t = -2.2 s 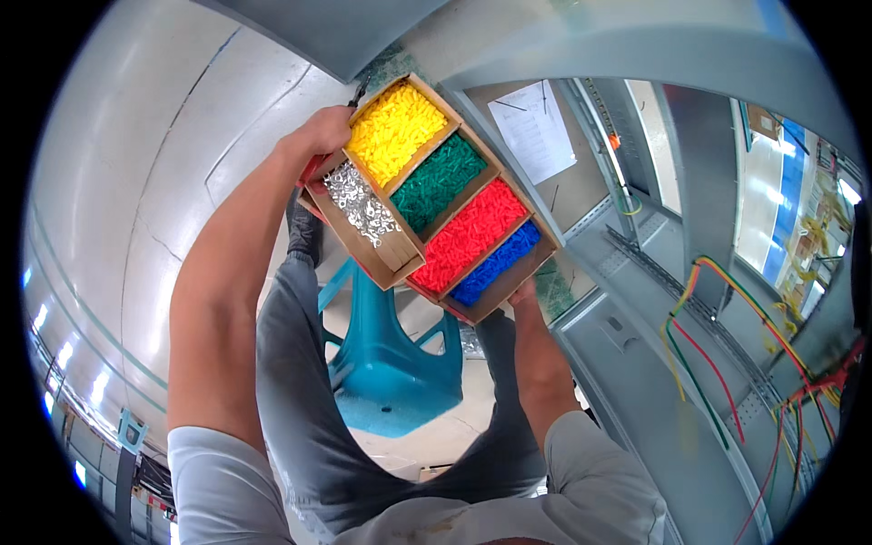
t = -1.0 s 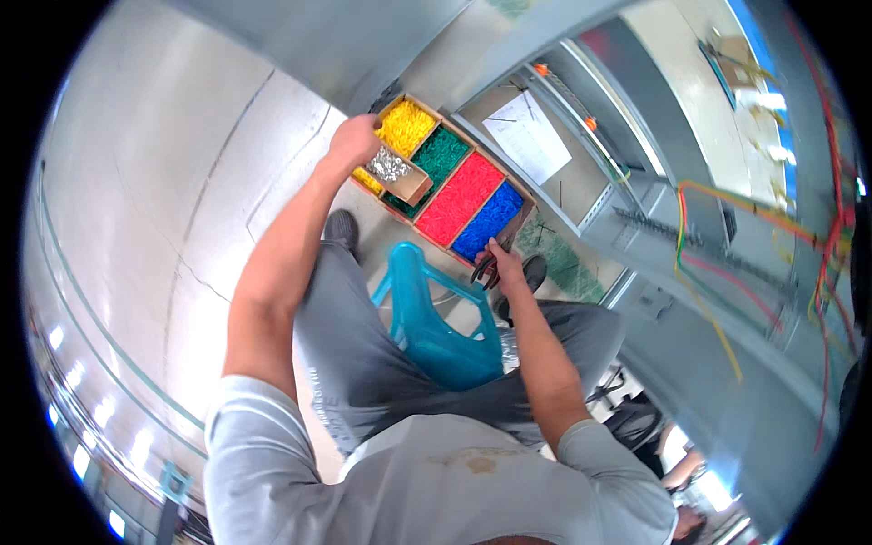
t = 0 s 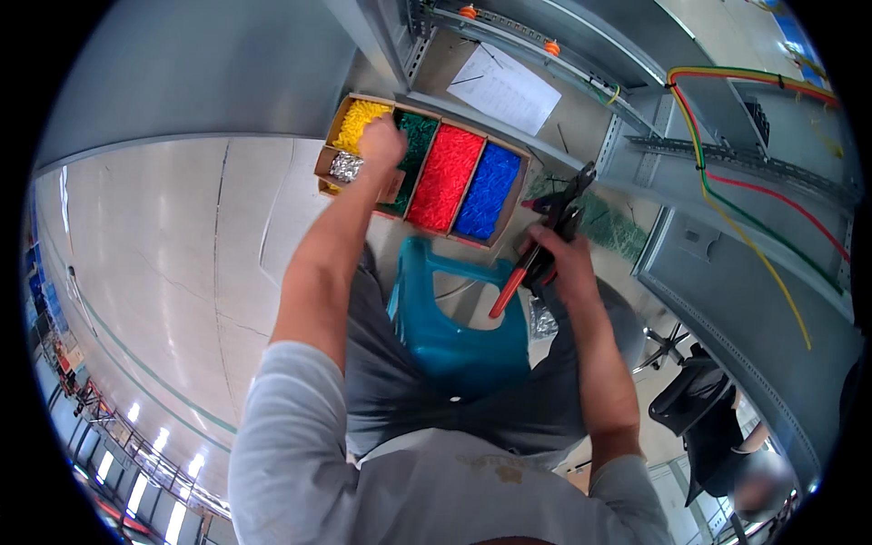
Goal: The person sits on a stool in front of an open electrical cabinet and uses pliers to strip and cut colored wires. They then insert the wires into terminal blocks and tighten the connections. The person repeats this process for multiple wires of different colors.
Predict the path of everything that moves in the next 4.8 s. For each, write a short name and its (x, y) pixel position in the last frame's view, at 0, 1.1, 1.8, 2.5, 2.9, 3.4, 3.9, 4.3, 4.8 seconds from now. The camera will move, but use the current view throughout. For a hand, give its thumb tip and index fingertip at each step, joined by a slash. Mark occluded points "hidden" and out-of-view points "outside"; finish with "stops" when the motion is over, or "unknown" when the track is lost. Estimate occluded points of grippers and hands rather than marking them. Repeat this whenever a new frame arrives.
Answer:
cardboard tray of colored wire sleeves: (425, 170) (372, 202) (334, 221) (322, 228) stops
red-handled crimping pliers: (542, 243) (513, 229) (478, 243) (578, 342) (621, 312) (627, 297) (268, 154) (327, 203) (357, 203)
dark-handled cable cutters: (559, 232) (529, 226) (483, 223) (596, 319) (612, 297) (600, 287) (605, 233) (627, 236) (606, 241)
left hand: (404, 129)/(388, 124) (321, 223)/(320, 228) (311, 271)/(304, 265) (523, 292)/(501, 247) (553, 296)/(522, 303) (540, 289)/(500, 258) (238, 165)/(220, 178) (341, 201)/(337, 210) (363, 214)/(361, 218)
right hand: (539, 229)/(535, 231) (501, 226)/(498, 230) (463, 231)/(471, 238) (585, 323)/(554, 325) (617, 291)/(590, 287) (607, 277)/(579, 275) (614, 243)/(616, 189) (633, 248)/(626, 192) (621, 232)/(615, 194)

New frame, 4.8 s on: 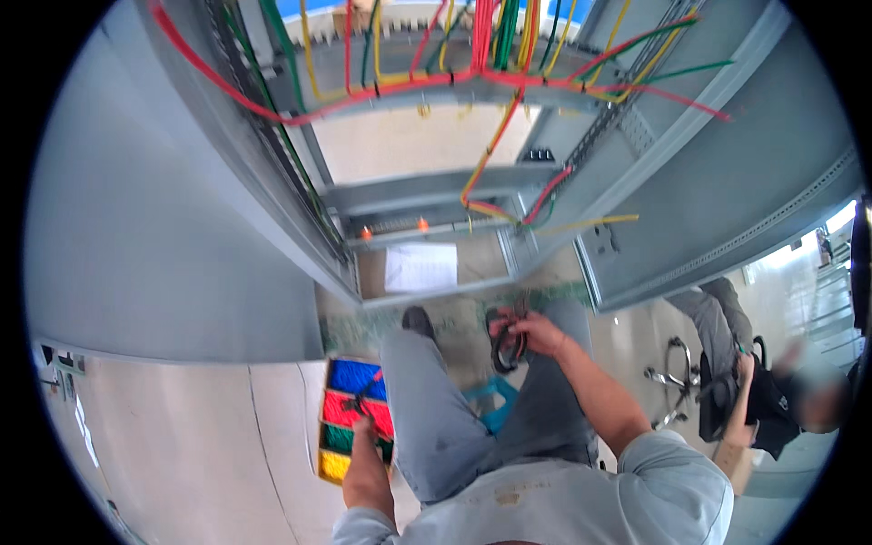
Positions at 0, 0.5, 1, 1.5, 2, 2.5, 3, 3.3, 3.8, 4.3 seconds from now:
dark-handled cable cutters: (510, 341) (478, 337) (480, 360) (514, 329) (571, 337) (565, 330) (576, 327) (553, 370) (519, 347) (471, 327)
orange-handled wire stripper: hidden hidden hidden hidden hidden hidden (284, 118) (464, 376) (490, 334) (454, 332)
left hand: (369, 412)/(369, 415) (433, 355)/(414, 334) (486, 367)/(463, 347) (505, 349)/(488, 321) unknown
right hand: (513, 329)/(499, 310) (474, 330)/(457, 321) (478, 347)/(465, 338) (515, 321)/(499, 314) (569, 316)/(564, 335) (565, 312)/(554, 325) (578, 314)/(570, 321) (559, 347)/(545, 356) (504, 341)/(500, 338) (459, 325)/(456, 327)

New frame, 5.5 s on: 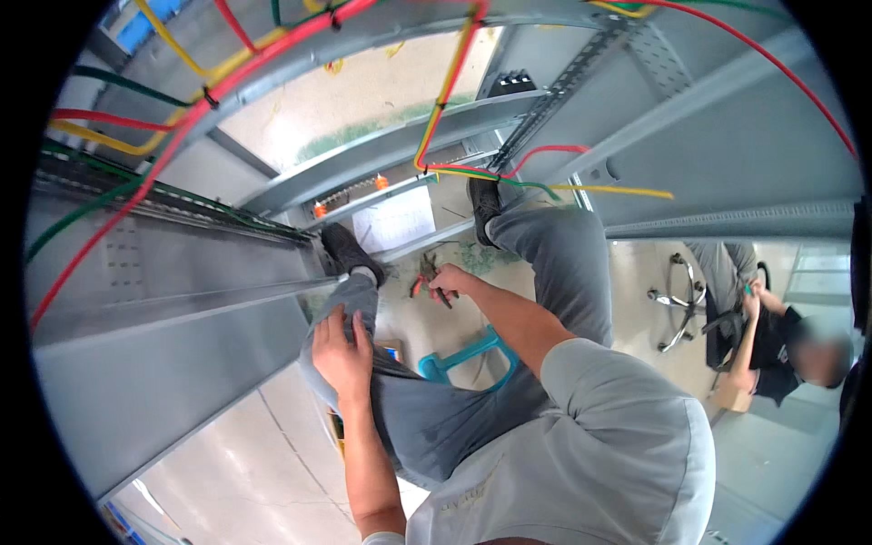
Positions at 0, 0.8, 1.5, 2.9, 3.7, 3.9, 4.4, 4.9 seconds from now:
dark-handled cable cutters: (436, 278) (548, 253) (560, 254) outside outside outside outside (597, 221)
bundle of red, yellow and green wires: (347, 14) (347, 14) outside outside outside outside outside outside
left hand: (354, 319)/(342, 310) (420, 290)/(406, 273) outside (313, 7)/(312, 33) outside outside outside outside
right hand: (428, 285)/(430, 286) (549, 248)/(524, 246) (560, 250)/(544, 251) outside outside outside outside (581, 234)/(578, 229)

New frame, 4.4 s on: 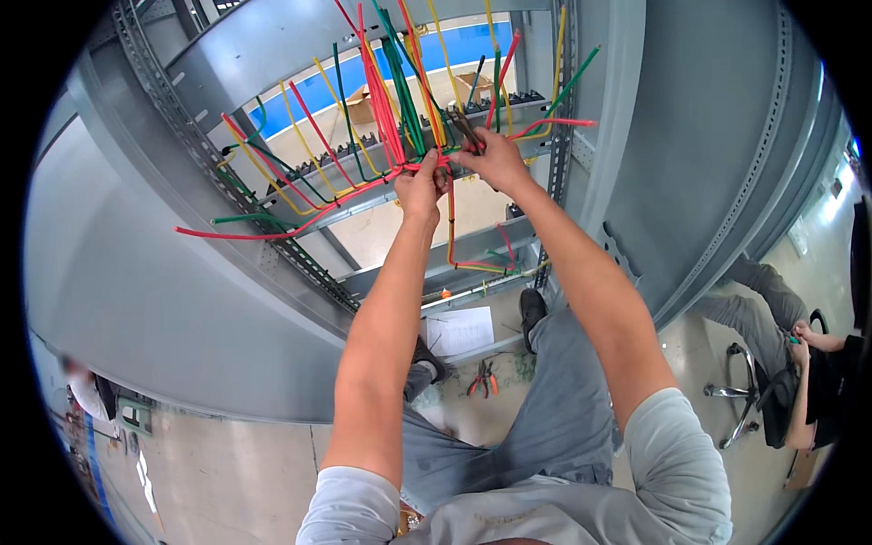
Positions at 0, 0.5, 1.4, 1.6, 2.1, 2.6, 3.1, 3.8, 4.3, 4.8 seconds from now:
dark-handled cable cutters: (467, 132) (561, 288) (572, 321) (579, 319) (577, 319) (586, 319) (587, 317) (582, 316) (581, 318) (564, 325)
bundle of red, yellow and green wires: (425, 159) (420, 158) (406, 154) (401, 156) (406, 153) (413, 162) (430, 156) (440, 147) (429, 152) (430, 150)
left hand: (434, 150)/(436, 164) (426, 153)/(419, 164) (498, 98)/(487, 79) (492, 79)/(490, 77) (494, 75)/(494, 78) (510, 96)/(500, 95) (306, 225)/(318, 232) (301, 186)/(309, 208) (280, 177)/(275, 177) (276, 161)/(276, 155)
right hand: (454, 158)/(473, 152) (548, 298)/(550, 297) (558, 329)/(560, 331) (563, 328)/(565, 330) (563, 326)/(564, 327) (574, 324)/(574, 324) (574, 319)/(574, 320) (569, 321)/(570, 323) (567, 320)/(569, 321) (558, 326)/(553, 329)

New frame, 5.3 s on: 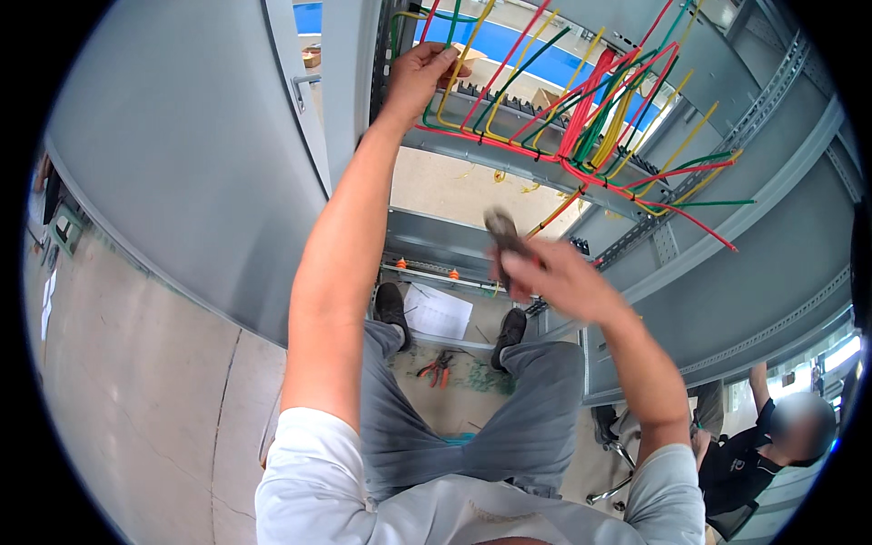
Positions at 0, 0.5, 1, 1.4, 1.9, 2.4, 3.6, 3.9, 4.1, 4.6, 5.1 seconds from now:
dark-handled cable cutters: (508, 245) (492, 32) (490, 31) (483, 53) (496, 57) (491, 129) (484, 410) (482, 367) (478, 272) (471, 90) (463, 83)
bundle of red, yellow and green wires: (583, 161) (603, 146) (594, 148) (587, 155) (580, 156) (588, 162) stops
right hand: (508, 263)/(497, 261) (461, 34)/(465, 34) (467, 27)/(471, 33) (461, 18)/(469, 32) (479, 35)/(475, 49) (476, 129)/(456, 138) (489, 422)/(478, 420) (484, 377)/(462, 370) (491, 285)/(450, 277) (486, 92)/(447, 91) (485, 85)/(441, 81)

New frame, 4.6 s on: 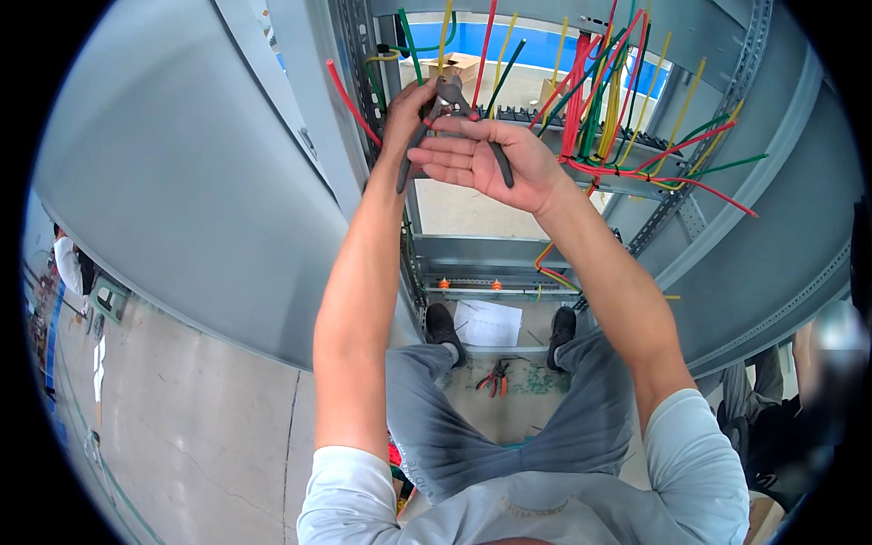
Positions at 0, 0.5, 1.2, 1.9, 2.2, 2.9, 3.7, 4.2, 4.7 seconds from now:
dark-handled cable cutters: (452, 120) (443, 116) (482, 107) (528, 236) (461, 213) (442, 156) (440, 150) (428, 152) (427, 158)
bundle of red, yellow and green wires: (585, 159) (585, 162) (582, 133) (587, 161) (579, 160) (583, 159) (572, 163) (558, 165) (556, 163)
left hand: (430, 80)/(442, 85) (422, 88)/(440, 89) (451, 75)/(466, 80) (453, 60)/(452, 84) (432, 56)/(438, 73) (441, 74)/(435, 102) (439, 63)/(432, 64) (432, 64)/(429, 89) (427, 62)/(431, 99)
right hand: (466, 119)/(431, 126) (463, 113)/(423, 118) (511, 87)/(462, 107) (551, 228)/(500, 226) (449, 224)/(446, 221) (432, 169)/(442, 146) (429, 156)/(432, 151) stops

